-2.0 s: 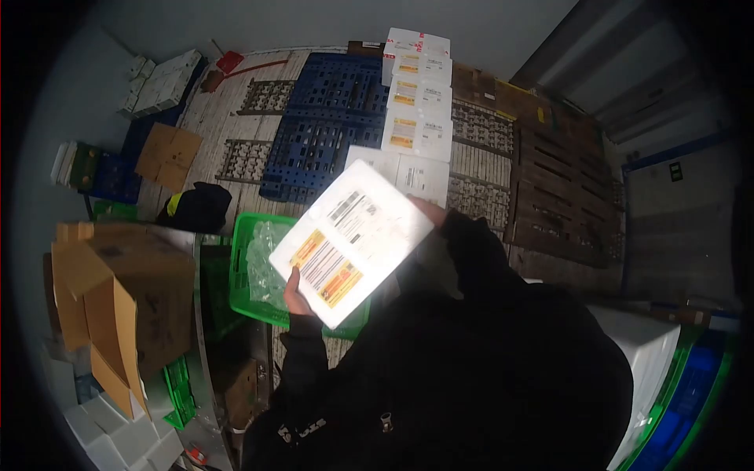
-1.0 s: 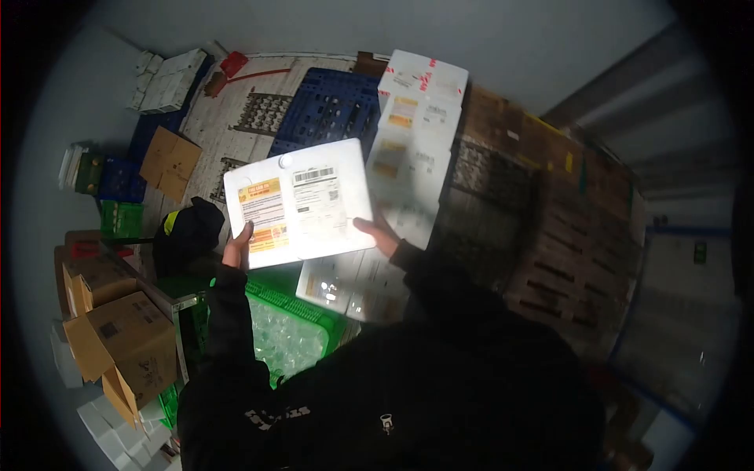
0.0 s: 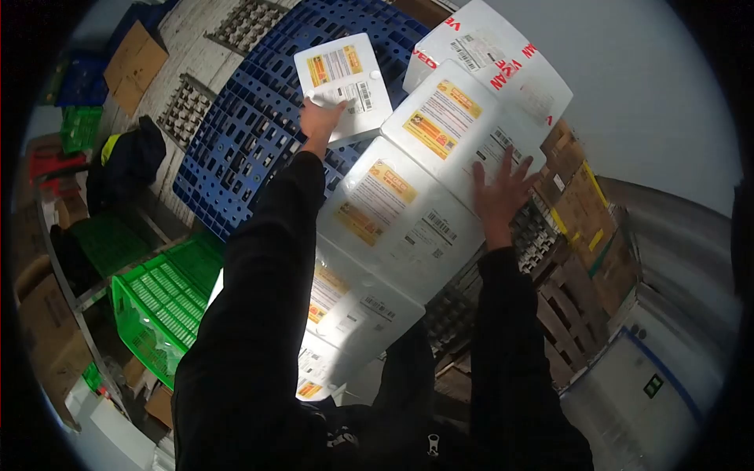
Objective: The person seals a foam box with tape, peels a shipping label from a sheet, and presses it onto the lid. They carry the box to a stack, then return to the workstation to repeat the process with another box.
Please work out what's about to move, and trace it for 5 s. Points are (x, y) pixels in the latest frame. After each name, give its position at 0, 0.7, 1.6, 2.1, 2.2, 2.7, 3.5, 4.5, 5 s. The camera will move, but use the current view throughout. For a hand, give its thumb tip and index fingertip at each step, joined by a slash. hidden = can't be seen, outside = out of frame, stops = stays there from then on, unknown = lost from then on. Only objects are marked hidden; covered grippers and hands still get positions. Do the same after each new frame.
sealed white foam box with shipping label: (343, 89) (361, 80) (356, 91) stops
white foam box with food and ice packs: hidden hidden hidden hidden (71, 379) (71, 379) (67, 374) (105, 410) (103, 399)
left hand: (345, 102)/(305, 100) (331, 73)/(283, 63) (272, 404)/(268, 386) (176, 414)/(178, 411) (178, 416)/(180, 412) (188, 439)/(189, 440) (77, 391)/(71, 385) (109, 432)/(109, 433) (103, 408)/(101, 408)
right hand: (477, 164)/(510, 147) (475, 165)/(506, 145) (431, 341)/(461, 324) (271, 437)/(282, 429) (267, 437)/(278, 432) (166, 424)/(173, 423) (89, 408)/(87, 405) (93, 412)/(91, 409) (89, 405)/(86, 402)

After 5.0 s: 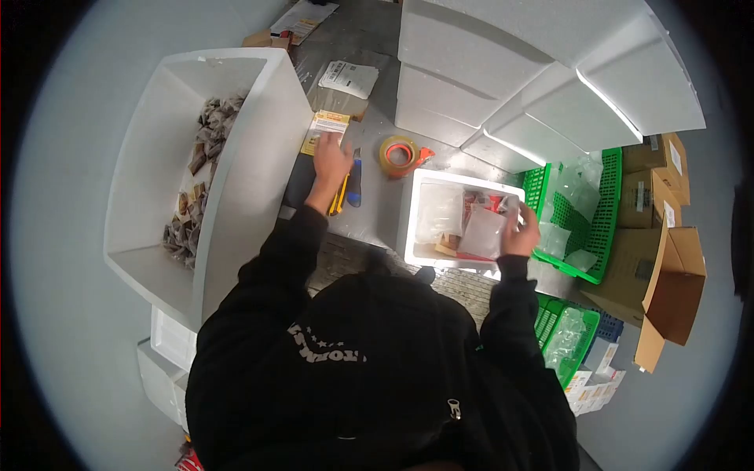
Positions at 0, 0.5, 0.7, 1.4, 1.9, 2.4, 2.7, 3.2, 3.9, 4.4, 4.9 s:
white foam lid: (173, 338) (173, 338) (173, 338) (173, 338) (173, 338) (186, 340) (96, 337) (469, 225) (479, 229) stops
orange tape dispenser with clear tape: (402, 155) (404, 152) (404, 152) (409, 213) (456, 296) (460, 275) (506, 277) (571, 320) (536, 345) (516, 364) (508, 372)
yellow and white printed leaflet: (325, 133) (323, 129) (330, 118) (312, 203) (408, 311) (409, 289) (474, 263) (577, 301) (555, 314) (543, 338) (539, 352)
left hand: (346, 144)/(341, 135) (336, 135)/(328, 138) (330, 128)/(321, 134) (312, 214)/(300, 205) (359, 315)/(342, 298) (232, 359)/(216, 356) (163, 435)/(154, 431) (436, 187)/(419, 172) (517, 218)/(509, 182) (525, 227)/(534, 198) (515, 281)/(529, 264)
right hand: (512, 211)/(519, 203) (375, 145)/(375, 147) (379, 148)/(378, 151) (423, 243)/(396, 222) (457, 331)/(435, 287) (468, 290)/(433, 268) (528, 290)/(505, 260) (572, 336)/(585, 309) (551, 354)/(558, 331) (533, 374)/(544, 355) (524, 382)/(540, 367)

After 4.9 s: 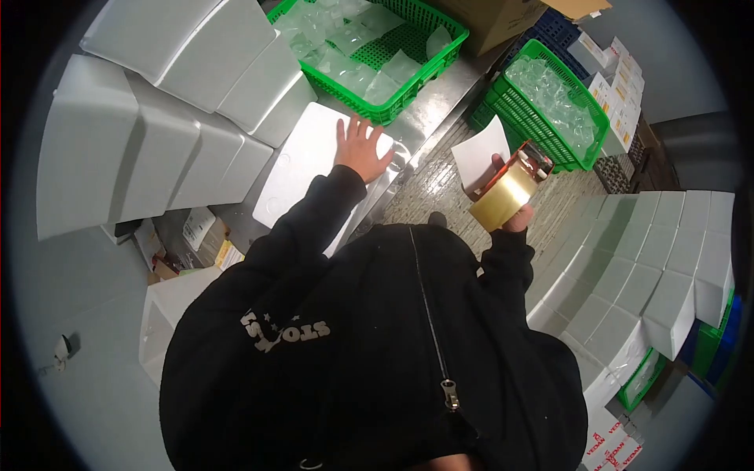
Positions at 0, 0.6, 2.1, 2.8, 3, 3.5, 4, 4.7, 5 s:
orange tape dispenser with clear tape: (509, 191) (514, 186) (334, 141) (413, 172) (423, 170) (399, 193) (403, 204) (347, 246) (333, 249)
yellow and white printed leaflet: (481, 154) (484, 151) (303, 139) (317, 232) (311, 226) (332, 223) (312, 223) (293, 227) (293, 227)
left hand: (391, 150)/(380, 128) (332, 127)/(303, 114) (299, 208)/(273, 210) (298, 243)/(301, 238) (291, 239)/(295, 231) (337, 247)/(336, 223) (326, 245)/(310, 222) (307, 236)/(321, 237) (302, 248)/(311, 252)
right hand: (514, 187)/(510, 155) (524, 181)/(513, 153) (348, 149)/(327, 133) (428, 186)/(403, 168) (440, 186)/(420, 164) (419, 199)/(403, 181) (418, 208)/(407, 182) (364, 261)/(345, 222) (357, 261)/(348, 232)

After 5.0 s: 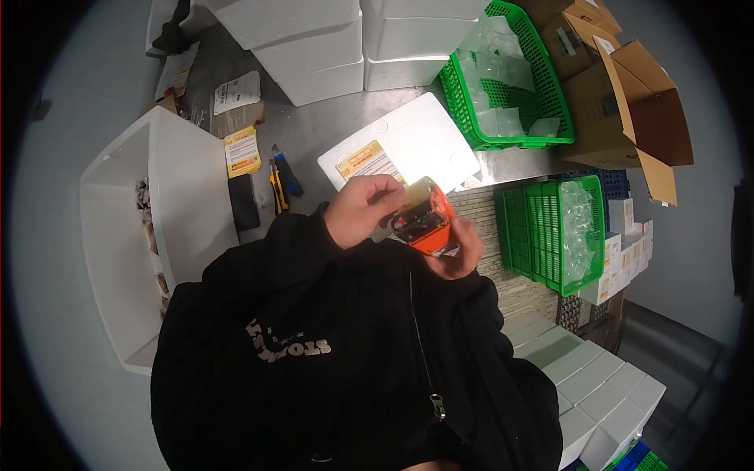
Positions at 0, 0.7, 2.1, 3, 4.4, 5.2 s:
white foam box with food and ice packs: (398, 162) (398, 162) (404, 171) (422, 182) (400, 171) (411, 176)
white foam lid: (398, 159) (398, 159) (406, 168) (422, 175) (400, 167) (410, 171)
orange tape dispenser with clear tape: (424, 218) (408, 213) (429, 250) (463, 265) (407, 261) (455, 255)
yellow and white printed leaflet: (370, 168) (370, 168) (377, 184) (391, 188) (369, 180) (359, 170)
left hand: (407, 197)/(406, 205) (393, 182)/(392, 186) (383, 126)/(368, 123) (409, 248)/(407, 231) (353, 160)/(343, 148) (380, 245)/(368, 243)
right hand: (420, 242)/(450, 215) (414, 239)/(431, 200) (422, 265)/(425, 244) (464, 281)/(465, 255) (400, 275)/(405, 255) (468, 258)/(460, 228)

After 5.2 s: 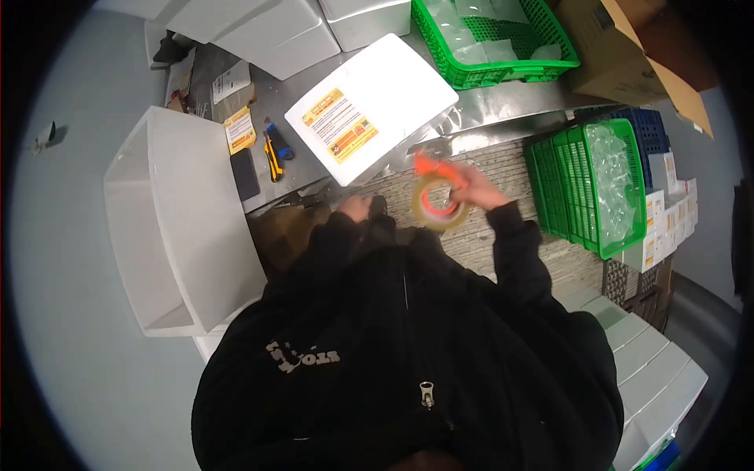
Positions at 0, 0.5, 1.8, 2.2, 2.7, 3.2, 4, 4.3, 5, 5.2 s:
white foam box with food and ice packs: (373, 114) (360, 107) (371, 131) (363, 125) (370, 121) (368, 118) (368, 118) (376, 105) (372, 109) (368, 109)
white foam lid: (371, 110) (360, 105) (370, 129) (362, 121) (366, 115) (366, 112) (366, 112) (374, 98) (372, 102) (366, 105)
orange tape dispenser with clear tape: (439, 195) (404, 124) (429, 165) (454, 187) (476, 176) (508, 159) (507, 144) (504, 122) (441, 221) (393, 217)
yellow and white printed leaflet: (341, 125) (330, 110) (346, 114) (323, 104) (324, 93) (326, 93) (326, 93) (342, 64) (333, 86) (328, 88)
left hand: (370, 196)/(362, 197) (311, 95)/(294, 110) (304, 100)/(300, 109) (309, 78)/(295, 73) (434, 140)/(427, 146) (478, 129)/(476, 136) (346, 52)/(337, 24) (449, 73)/(440, 75) (435, 99)/(438, 71) (414, 113)/(407, 103)
right hand: (454, 196)/(443, 165) (423, 126)/(422, 113) (440, 194)/(428, 159) (457, 209)/(449, 180) (443, 199)/(440, 192) (511, 191)/(512, 152) (514, 149)/(495, 124) (509, 120)/(493, 107) (446, 235)/(453, 195) (399, 231)/(405, 195)

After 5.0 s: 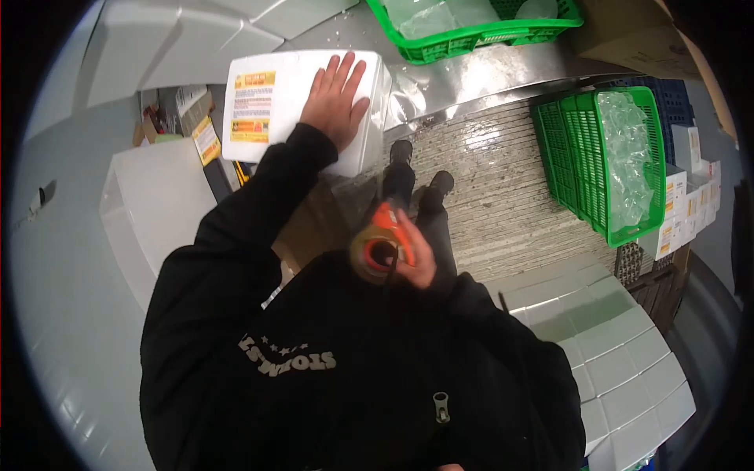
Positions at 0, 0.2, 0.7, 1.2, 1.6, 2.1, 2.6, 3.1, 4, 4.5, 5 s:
white foam box with food and ice packs: (309, 114) (306, 113) (306, 113) (303, 109) (302, 109) (300, 142) (301, 133) (287, 121) (312, 129) (306, 112) (306, 110)
white foam lid: (303, 110) (300, 112) (300, 112) (294, 109) (293, 108) (290, 142) (291, 133) (273, 123) (296, 131) (290, 116) (288, 111)
orange tape dispenser with clear tape: (382, 246) (333, 240) (292, 212) (215, 170) (229, 122) (214, 150) (279, 197) (232, 95) (249, 96) stops
yellow and white printed leaflet: (252, 107) (251, 108) (251, 108) (248, 109) (248, 115) (265, 161) (292, 180) (278, 176) (306, 167) (265, 143) (261, 137)
left hand: (364, 101)/(362, 63) (331, 130)/(322, 119) (315, 225)/(296, 218) (229, 187)/(218, 182) (222, 153)/(223, 134) (219, 175)/(215, 157) (272, 215)/(269, 213) (240, 95)/(233, 94) (246, 206)/(255, 171) (196, 139)/(215, 114) (184, 95)/(173, 108)
right hand: (389, 260)/(399, 212) (339, 257)/(347, 213) (383, 162)/(393, 151) (348, 76)/(385, 63) (338, 67)/(375, 49) (298, 63)/(345, 57) (227, 104)/(246, 88) (229, 96)/(214, 70) (227, 98)/(242, 79) (320, 57)/(362, 41) (376, 46)/(402, 30)

